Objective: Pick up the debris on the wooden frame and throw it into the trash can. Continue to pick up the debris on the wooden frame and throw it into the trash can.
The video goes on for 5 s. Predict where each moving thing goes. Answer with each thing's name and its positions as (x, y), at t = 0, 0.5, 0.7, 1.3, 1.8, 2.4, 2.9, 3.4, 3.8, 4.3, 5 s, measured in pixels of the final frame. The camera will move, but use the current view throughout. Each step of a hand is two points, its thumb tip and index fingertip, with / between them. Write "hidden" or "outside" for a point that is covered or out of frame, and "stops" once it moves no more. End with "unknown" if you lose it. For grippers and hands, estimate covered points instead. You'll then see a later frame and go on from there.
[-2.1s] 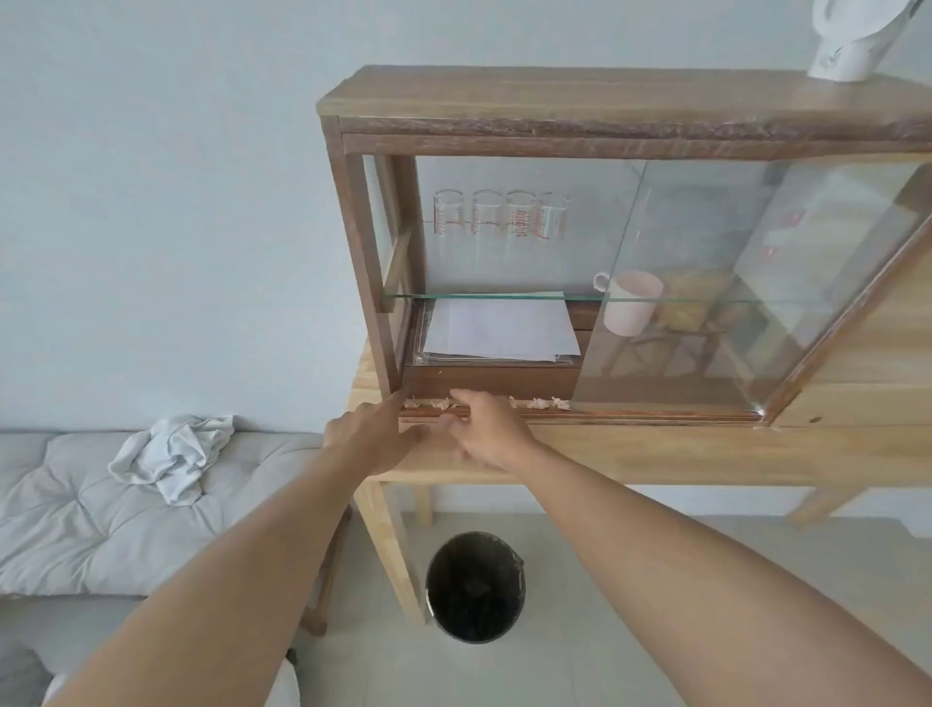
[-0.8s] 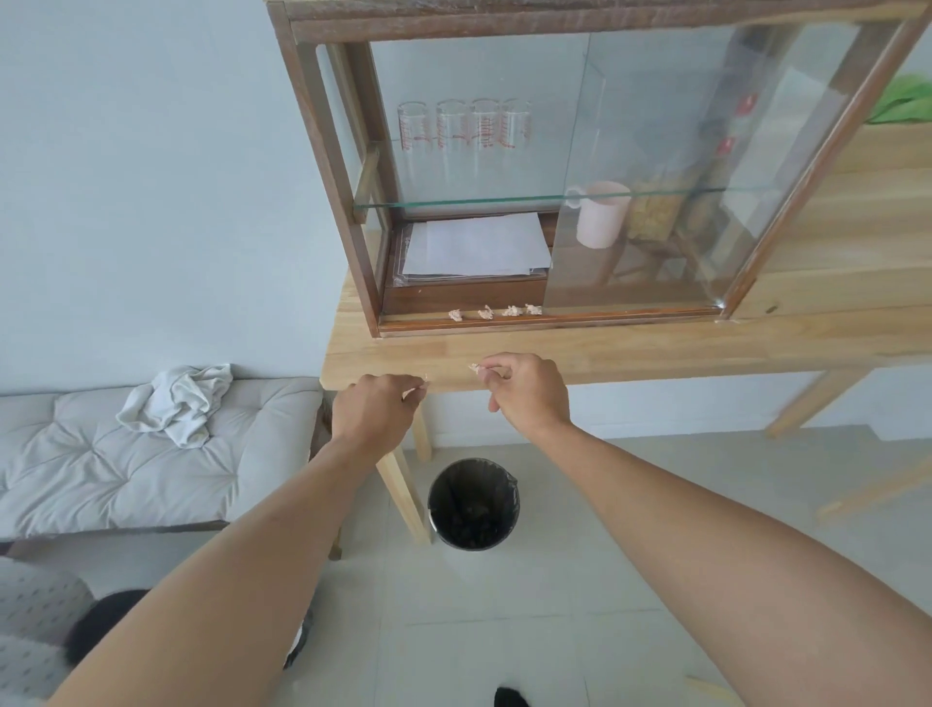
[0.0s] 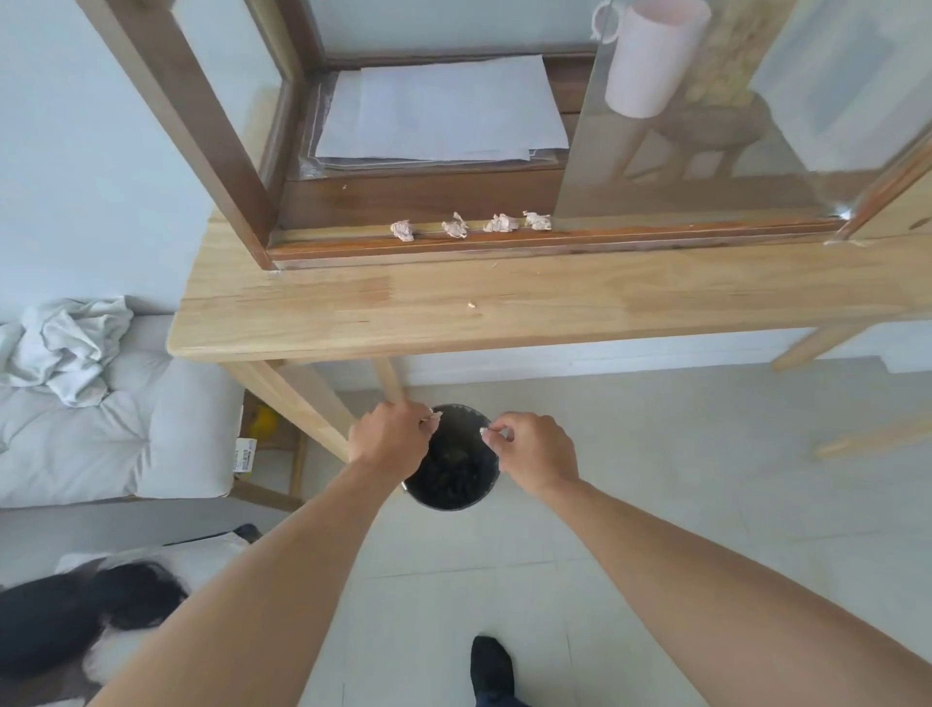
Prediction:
small crumpled paper scrap: (402, 230) (402, 230) (402, 230) (402, 230) (402, 230) (405, 231) (398, 256) (413, 349) (435, 425) (435, 443) hidden
small crumpled paper scrap: (454, 226) (454, 226) (454, 226) (454, 226) (454, 226) (449, 227) (457, 229) (471, 345) (492, 428) (482, 444) hidden
left hand: (431, 409)/(428, 419) (427, 420)/(417, 411) (421, 417)/(413, 398) (412, 429)/(402, 379) (382, 305)/(368, 259) (404, 233)/(403, 210) (395, 250)/(389, 239) (412, 354)/(407, 335) (433, 423)/(430, 407) (435, 437)/(436, 437) (434, 433)/(418, 413)
right hand: (487, 428)/(490, 441) (495, 427)/(502, 411) (500, 419)/(507, 398) (483, 410)/(489, 378) (474, 276)/(475, 250) (454, 227)/(450, 222) (466, 229)/(465, 239) (477, 341)/(481, 352) (494, 424)/(496, 431) (486, 440)/(488, 449) (492, 423)/(499, 411)

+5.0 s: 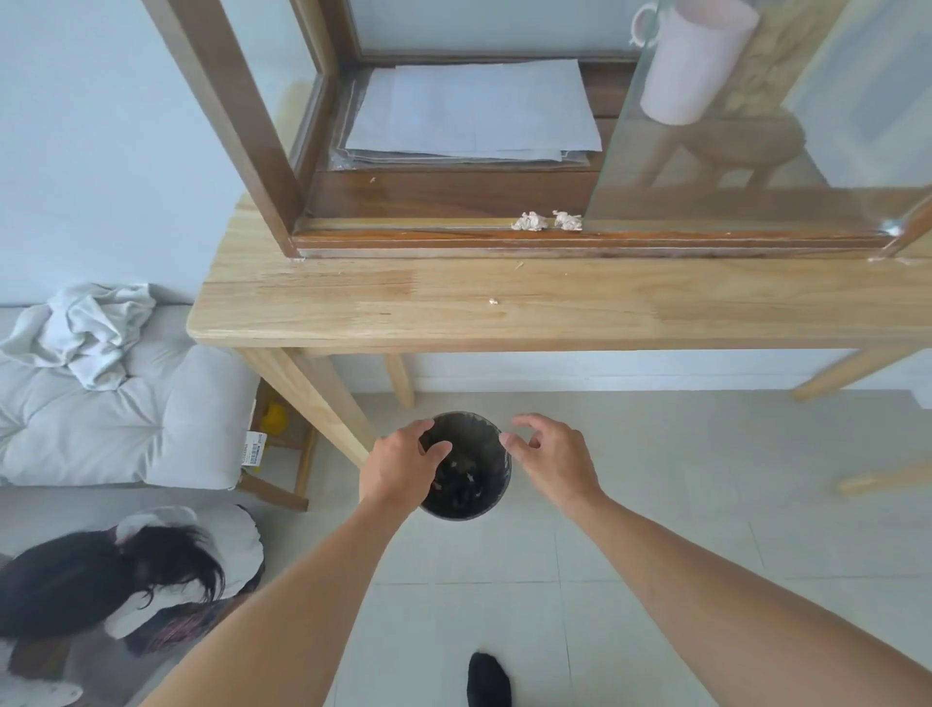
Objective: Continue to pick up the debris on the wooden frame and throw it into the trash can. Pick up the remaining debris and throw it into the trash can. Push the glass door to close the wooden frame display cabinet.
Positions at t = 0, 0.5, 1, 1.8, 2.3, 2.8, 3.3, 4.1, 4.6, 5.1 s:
small crumpled paper scrap: (529, 222) (529, 222) (529, 222) (540, 219) (496, 285) (462, 411) (451, 430) hidden hidden hidden
small crumpled paper scrap: (566, 222) (566, 222) (566, 222) (564, 226) (555, 293) (540, 404) (501, 433) hidden hidden hidden
left hand: (446, 437)/(430, 416) (432, 428)/(419, 385) (483, 289)/(461, 244) (531, 215)/(529, 209) (494, 279)/(487, 277) (461, 404)/(451, 400) (446, 425)/(447, 427) (441, 420)/(432, 404) (437, 443)/(427, 418) (356, 410)/(341, 363)
right hand: (506, 430)/(513, 419) (528, 391)/(530, 371) (569, 265)/(568, 249) (575, 226)/(568, 225) (571, 293)/(560, 291) (547, 408)/(540, 408) (506, 433)/(505, 438) (508, 417)/(512, 407) (525, 425)/(526, 412) (544, 387)/(544, 372)

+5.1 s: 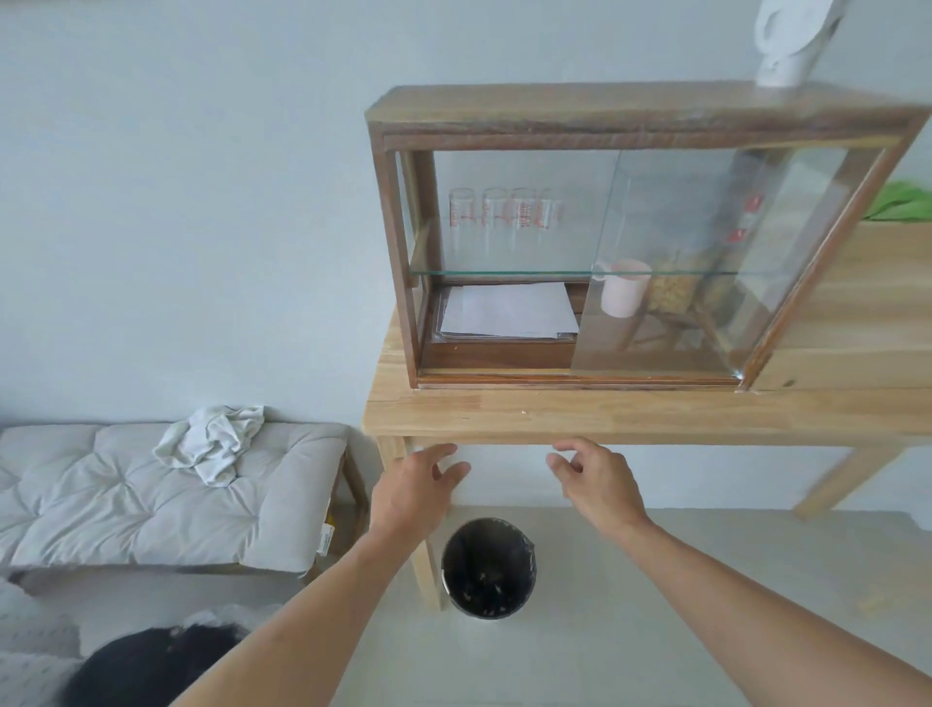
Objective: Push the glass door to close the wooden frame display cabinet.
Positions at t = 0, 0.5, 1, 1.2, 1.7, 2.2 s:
sliding glass cabinet door: (690, 267) (690, 267) (698, 282) (702, 284) (577, 289) (511, 290)
left hand: (464, 456)/(452, 438) (415, 356)/(393, 335) (444, 336)/(379, 271) (448, 345)/(385, 274) (443, 347)/(387, 271) (439, 347)/(386, 271)
right hand: (552, 452)/(552, 448) (562, 338)/(556, 341) (639, 304)/(642, 223) (639, 301)/(640, 223) (524, 297)/(517, 217) (468, 298)/(454, 216)

